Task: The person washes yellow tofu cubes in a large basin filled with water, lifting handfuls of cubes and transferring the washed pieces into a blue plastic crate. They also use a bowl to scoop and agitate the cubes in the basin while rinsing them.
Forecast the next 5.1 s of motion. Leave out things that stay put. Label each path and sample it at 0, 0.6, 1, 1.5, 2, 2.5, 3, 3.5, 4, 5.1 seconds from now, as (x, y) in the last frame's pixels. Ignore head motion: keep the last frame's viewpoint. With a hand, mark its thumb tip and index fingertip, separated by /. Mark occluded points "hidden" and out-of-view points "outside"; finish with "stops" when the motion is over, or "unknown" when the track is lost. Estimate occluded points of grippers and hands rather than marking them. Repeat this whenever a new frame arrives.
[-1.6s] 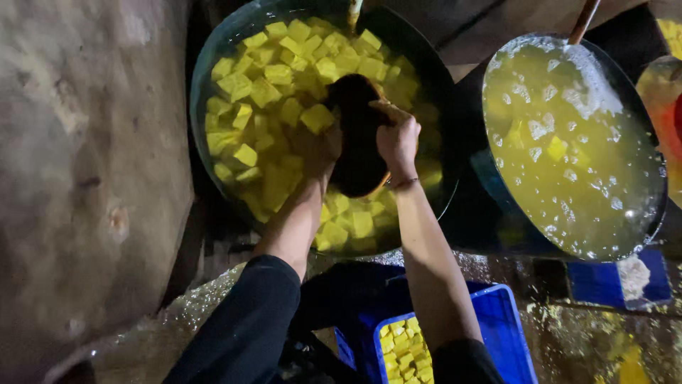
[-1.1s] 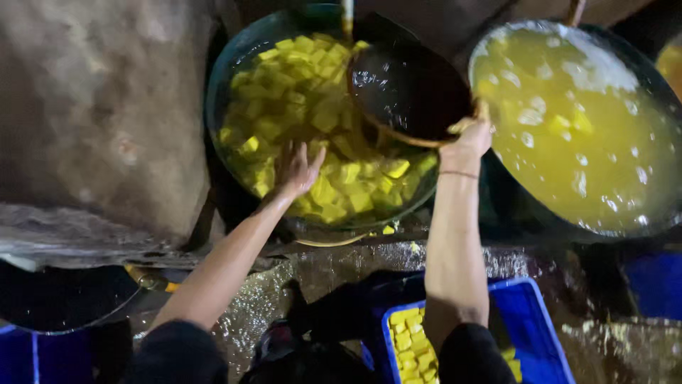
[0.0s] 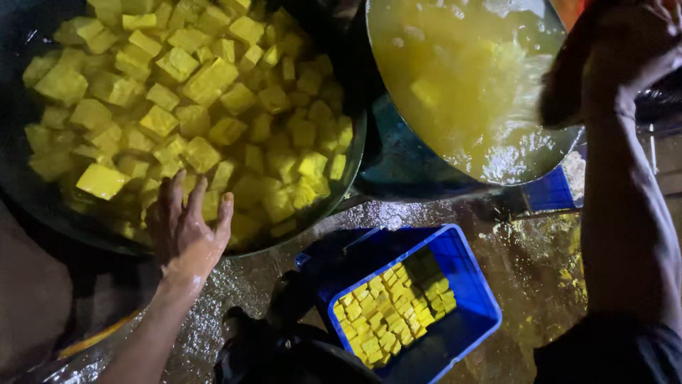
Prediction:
dark brown scoop bucket with orange rim: (591, 66) (277, 81) (246, 107) (253, 107) (254, 110) (275, 91) (455, 48) (622, 131) (659, 52) (256, 111)
left hand: (230, 199)/(205, 179) (215, 132)/(181, 96) (223, 115)/(190, 79) (227, 106)/(190, 72) (233, 101)/(193, 70) (209, 97)/(167, 71) (241, 215)/(215, 181) (251, 213)/(229, 188) (246, 211)/(221, 189) (229, 106)/(196, 74)
right hand: (632, 35)/(639, 19) (323, 61)/(307, 23) (246, 76)/(213, 45) (255, 83)/(227, 55) (276, 86)/(249, 55) (331, 73)/(322, 46) (588, 34)/(571, 15) outside (599, 16)/outside (251, 86)/(225, 61)

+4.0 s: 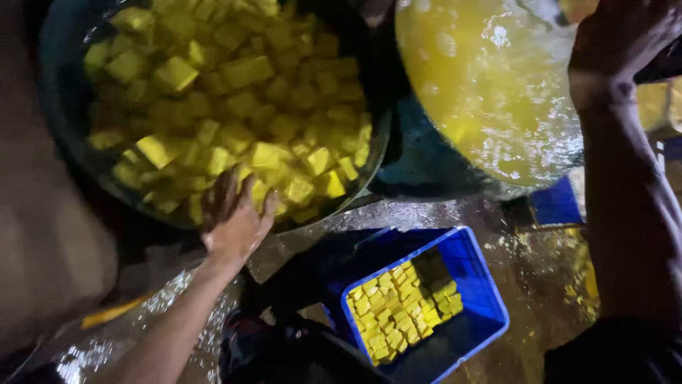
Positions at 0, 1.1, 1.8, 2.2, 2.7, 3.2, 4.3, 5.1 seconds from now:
dark brown scoop bucket with orange rim: (661, 62) (290, 102) (291, 104) (290, 106) (326, 76) (505, 77) (612, 23) (301, 103)
left hand: (273, 195)/(250, 174) (260, 99)/(232, 69) (270, 99)/(238, 67) (278, 105)/(245, 71) (290, 100)/(268, 71) (456, 124)/(454, 107) (249, 96)/(227, 59) (266, 111)/(245, 80)
right hand: (606, 29)/(625, 3) (287, 79)/(265, 56) (301, 79)/(280, 56) (313, 79)/(292, 57) (383, 93)/(390, 57) (607, 110)/(614, 80) outside (300, 79)/(276, 58)

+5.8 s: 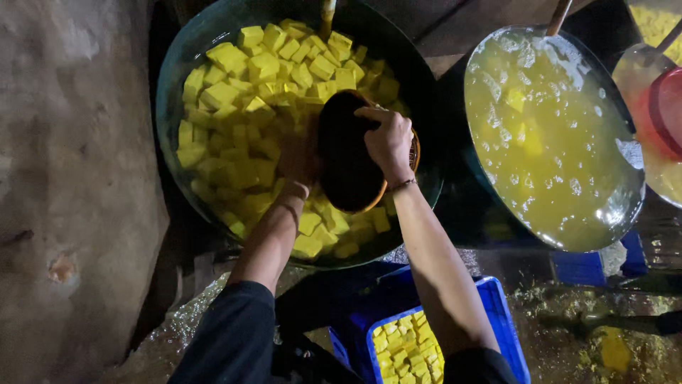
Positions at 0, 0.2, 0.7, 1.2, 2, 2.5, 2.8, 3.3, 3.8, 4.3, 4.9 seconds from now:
dark brown scoop bucket with orange rim: (362, 149) (362, 151) (355, 147) (483, 101) (650, 145) (428, 59) (353, 124) (347, 143) (343, 154) (361, 152) (354, 148)
left hand: (326, 145)/(312, 117) (327, 147)/(313, 119) (321, 149)/(310, 121) (300, 192)/(300, 161) unknown
right hand: (377, 131)/(359, 109) (377, 131)/(360, 111) (399, 133)/(385, 110) (614, 137)/(612, 122) (636, 125)/(649, 104) (476, 104)/(477, 66) (350, 118)/(352, 95) (336, 123)/(338, 110) (346, 128)/(349, 118) (370, 136)/(358, 109) (370, 135)/(359, 107)

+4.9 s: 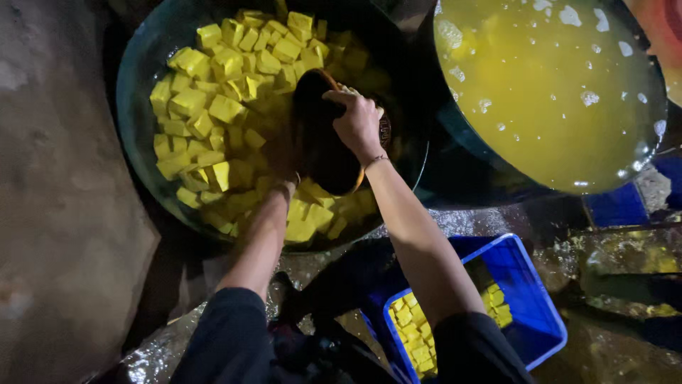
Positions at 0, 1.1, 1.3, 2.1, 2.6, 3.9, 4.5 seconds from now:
dark brown scoop bucket with orange rim: (336, 131) (646, 97) outside outside stops
left hand: (311, 129)/(305, 116) (302, 214)/(289, 201) (294, 216)/(280, 206) (278, 209)/(267, 191) (309, 196)/(307, 173) (310, 121)/(308, 99) (312, 148)/(302, 124)
right hand: (340, 115)/(321, 88) (680, 34)/(678, 25) (680, 10)/outside (342, 192)/(348, 163) (326, 199)/(333, 193) (320, 143)/(321, 137) (328, 115)/(321, 101)

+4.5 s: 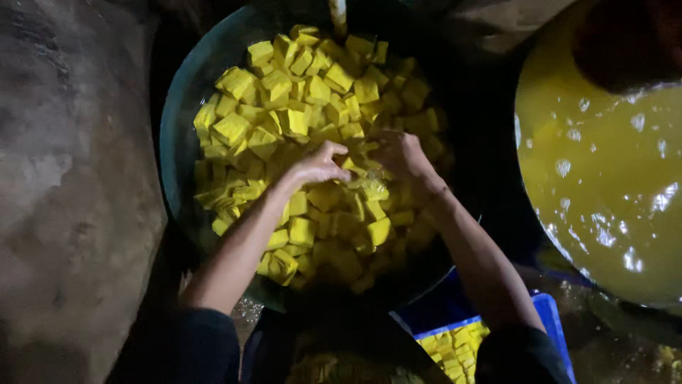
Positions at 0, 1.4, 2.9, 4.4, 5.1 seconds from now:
stack of yellow tofu cubes: hidden (318, 137) (449, 242) hidden hidden
stack of yellow tofu cubes: hidden hidden hidden (394, 234) (374, 146)
left hand: (352, 180)/(345, 148) (287, 126)/(305, 112) (434, 197)/(464, 201) (389, 243)/(397, 218) (381, 155)/(380, 137)
right hand: (375, 153)/(370, 134) (366, 176)/(361, 168) (444, 277)/(502, 240) (406, 242)/(403, 231) (406, 133)/(409, 121)

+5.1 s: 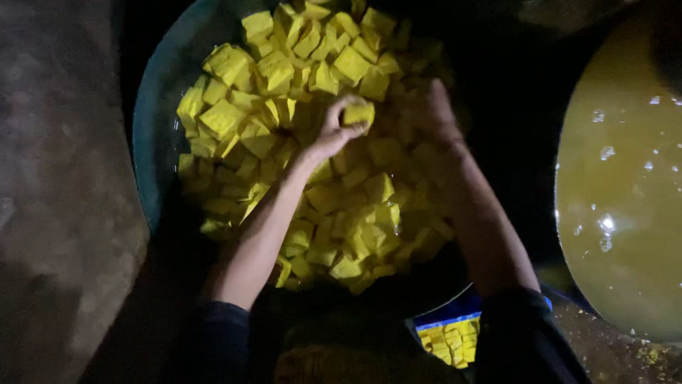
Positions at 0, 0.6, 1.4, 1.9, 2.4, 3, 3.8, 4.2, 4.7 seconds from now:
stack of yellow tofu cubes: (358, 114) (376, 137) (303, 108) (369, 134) (478, 254) (402, 377) hidden hidden hidden
stack of yellow tofu cubes: hidden hidden hidden hidden hidden hidden hidden (351, 156) (343, 128)
left hand: (365, 125)/(366, 104) (353, 117)/(370, 108) (270, 99)/(288, 76) (345, 110)/(364, 97) (460, 203)/(486, 206) (466, 336)/(455, 307) (331, 208)/(339, 196) (354, 174)/(358, 155) (332, 141)/(339, 118)
right hand: (394, 101)/(398, 88) (371, 131)/(384, 104) (355, 103)/(360, 93) (376, 161)/(380, 146) (460, 293)/(525, 233) (407, 363)/(396, 357) (378, 211)/(377, 198) (404, 170)/(404, 154) (376, 94)/(380, 79)

